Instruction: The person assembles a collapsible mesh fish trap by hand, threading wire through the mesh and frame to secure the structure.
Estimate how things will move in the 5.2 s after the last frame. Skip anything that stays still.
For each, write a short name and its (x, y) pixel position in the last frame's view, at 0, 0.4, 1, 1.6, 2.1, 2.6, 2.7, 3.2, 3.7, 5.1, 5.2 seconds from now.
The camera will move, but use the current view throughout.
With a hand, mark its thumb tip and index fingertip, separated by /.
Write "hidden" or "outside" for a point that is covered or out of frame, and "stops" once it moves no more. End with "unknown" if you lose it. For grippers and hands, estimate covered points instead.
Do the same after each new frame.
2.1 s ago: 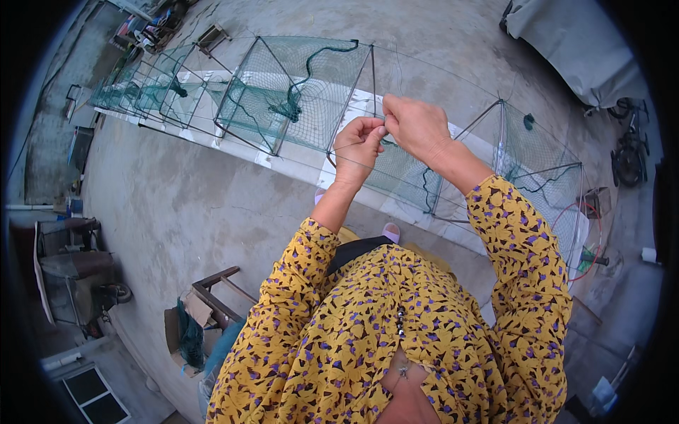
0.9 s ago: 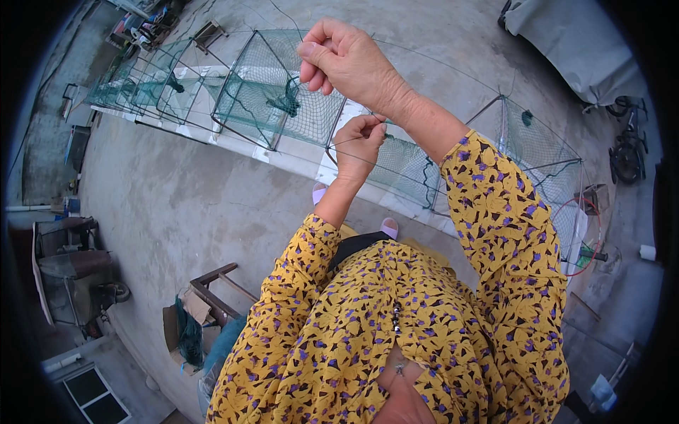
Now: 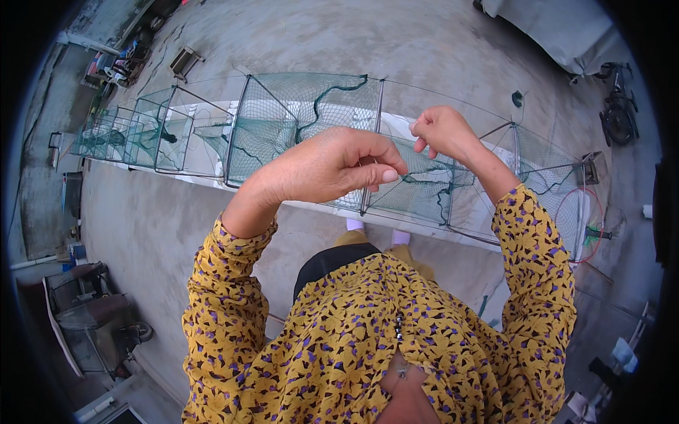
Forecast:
green mesh fish trap with metal frames: (329, 127) (343, 150) (351, 158) (382, 170) (373, 168) (369, 169) (369, 170) (357, 171) (362, 176) (354, 183) (354, 184)
thin green wire: (410, 159) (416, 89) (460, 73) (465, 94) (462, 97) (432, 111) (422, 114) (425, 115) (435, 80) (423, 120) (422, 122)
left hand: (395, 177)/(400, 170) (403, 80)/(411, 82) (450, 60)/(451, 55) (441, 95)/(443, 91) (424, 95)/(426, 94) (409, 102)/(422, 100) (407, 104)/(419, 100) (407, 105)/(418, 102) (419, 102)/(419, 102) (410, 110)/(417, 105) (409, 112)/(416, 106)
right hand: (413, 126)/(418, 134) (420, 93)/(410, 99) (451, 80)/(449, 75) (497, 73)/(488, 77) (496, 78)/(488, 81) (434, 125)/(438, 119) (423, 129)/(426, 125) (425, 131)/(431, 124) (450, 50)/(449, 57) (425, 134)/(427, 129) (425, 139)/(427, 127)

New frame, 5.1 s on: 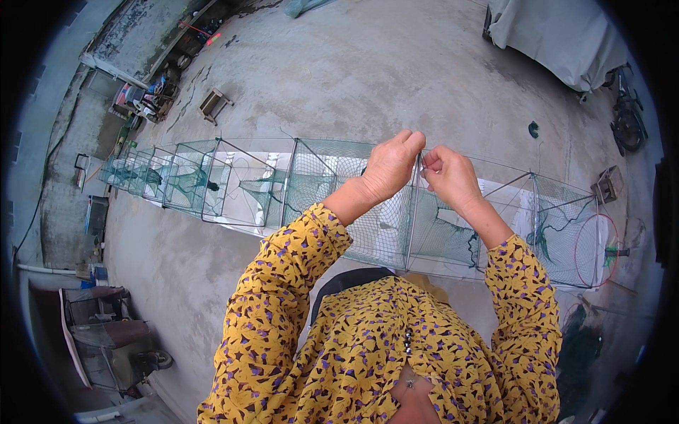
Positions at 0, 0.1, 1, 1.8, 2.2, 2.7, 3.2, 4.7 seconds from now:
green mesh fish trap with metal frames: (371, 217) (372, 218) (356, 197) (366, 199) (366, 199) (366, 199) (366, 199) (378, 193)
thin green wire: (423, 159) (423, 161) (400, 114) hidden hidden hidden hidden hidden
left hand: (412, 152)/(417, 147) (411, 153)/(416, 148) (423, 152)/(422, 148) outside outside (573, 399)/(581, 406) (586, 341)/(589, 338) (387, 243)/(377, 230)
right hand: (427, 171)/(428, 166) (427, 175)/(428, 165) (392, 92)/(393, 94) (512, 123)/(508, 113) (559, 204)/(553, 187) (613, 241)/(610, 222) (617, 266)/(615, 256) (579, 244)/(570, 250)

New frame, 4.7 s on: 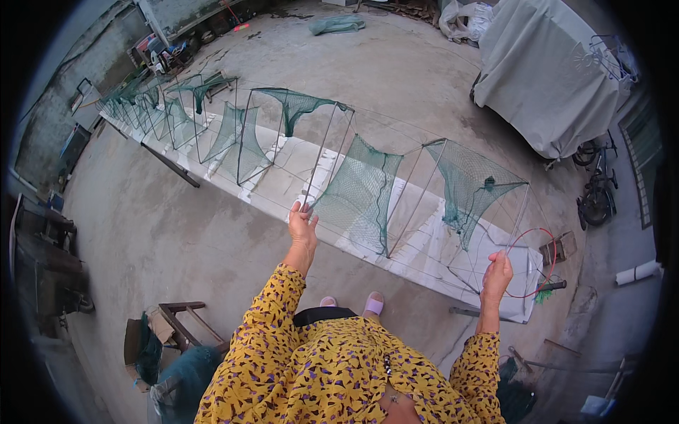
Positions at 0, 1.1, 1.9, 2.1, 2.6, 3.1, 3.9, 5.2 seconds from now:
green mesh fish trap with metal frames: (308, 164) (355, 192) (340, 189) (343, 174) (335, 172) (362, 182) (346, 186) (326, 193)
thin green wire: hidden hidden hidden hidden hidden hidden (377, 227) (479, 242)
left hand: (303, 211)/(299, 202) (290, 155)/(298, 156) (291, 218)/(289, 214) (286, 140)/(290, 144) (298, 140)/(302, 149) (286, 168)/(292, 170) (367, 284)/(370, 273) (408, 218)/(401, 214)
right hand: (502, 252)/(491, 259) (506, 275)/(513, 271) (481, 270)/(471, 280) (520, 224)/(511, 238) (514, 216)/(506, 231) (503, 235)/(494, 247) (391, 207)/(394, 201) (519, 207)/(520, 206)

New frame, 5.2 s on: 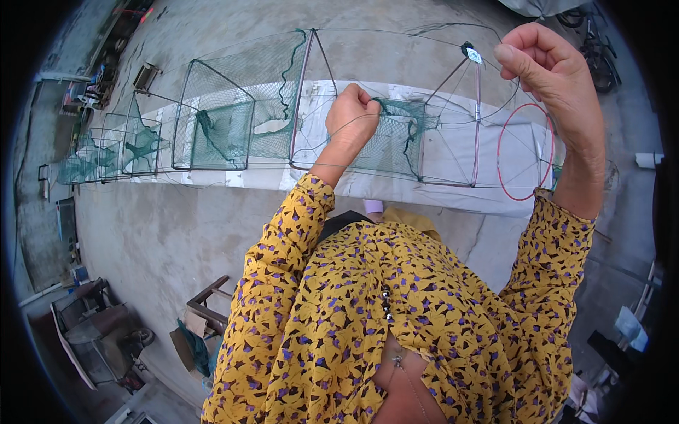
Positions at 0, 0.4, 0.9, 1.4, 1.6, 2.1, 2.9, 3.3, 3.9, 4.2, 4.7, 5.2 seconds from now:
thin green wire: (467, 111) (410, 81) (376, 101) (368, 111) (368, 110) (366, 108) (366, 111) (366, 111) (364, 114) stops
left hand: (374, 105)/(365, 104) (365, 104)/(359, 103) (367, 100)/(361, 99) (362, 109)/(352, 101) (362, 109)/(352, 101) (361, 108)/(350, 99) (361, 105)/(348, 102) (360, 110)/(353, 103) (362, 114)/(358, 111) stops
right hand: (504, 54)/(504, 53) (442, 68)/(457, 63) (387, 99)/(392, 97) (379, 107)/(378, 104) (378, 107)/(375, 102) (375, 103)/(370, 97) (375, 106)/(370, 98) (375, 107)/(368, 98) (372, 107)/(367, 98) (374, 108)/(368, 99) (372, 110)/(369, 100) (375, 111)/(370, 104)

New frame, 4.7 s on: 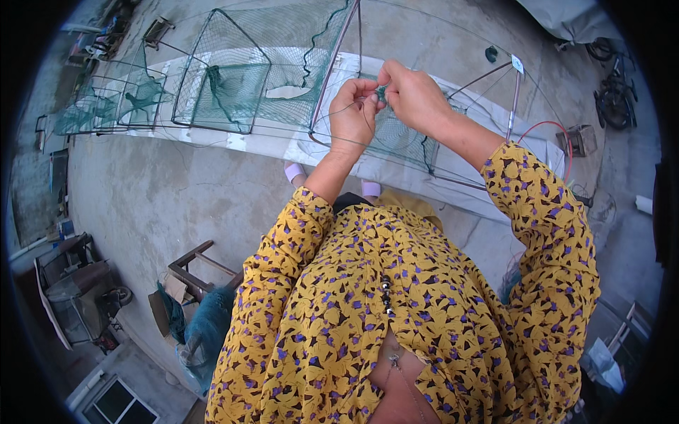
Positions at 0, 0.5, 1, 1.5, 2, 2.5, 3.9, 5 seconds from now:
thin green wire: (380, 95) (381, 98) (383, 99) (384, 99) (384, 97) (367, 70) (381, 106) (375, 92)
left hand: (374, 94)/(374, 89) (374, 98)/(374, 94) (377, 101)/(377, 96) (378, 99)/(375, 93) (377, 98)/(372, 93) (368, 86)/(360, 79) (369, 88)/(371, 86) (370, 91)/(372, 88)
right hand: (390, 92)/(388, 81) (393, 93)/(389, 85) (397, 95)/(391, 87) (396, 97)/(401, 95) (393, 97)/(395, 97) (380, 80)/(383, 73) (391, 120)/(394, 113) (386, 89)/(386, 78)

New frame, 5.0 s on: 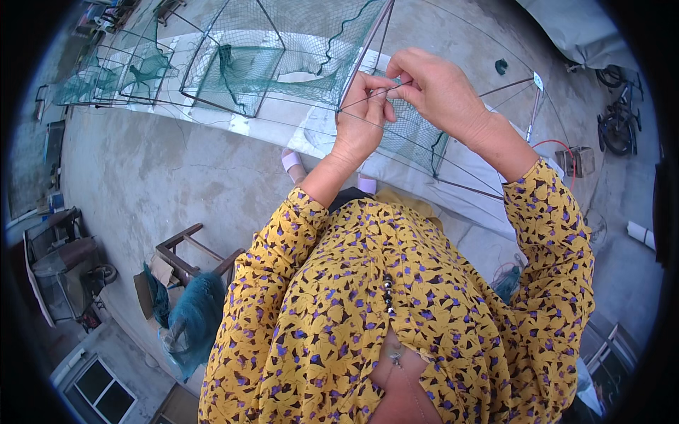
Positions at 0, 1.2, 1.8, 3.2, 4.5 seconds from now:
thin green wire: (388, 90) (446, 87) (458, 88) (405, 103) (396, 81)
left hand: (382, 88)/(385, 86) (385, 87)/(392, 83) (379, 88)/(385, 79) (395, 98)/(398, 102) (390, 76)/(392, 81)
right hand: (401, 88)/(402, 78) (493, 89)/(507, 89) (518, 82)/(528, 81) (414, 102)/(414, 100) (402, 84)/(408, 87)

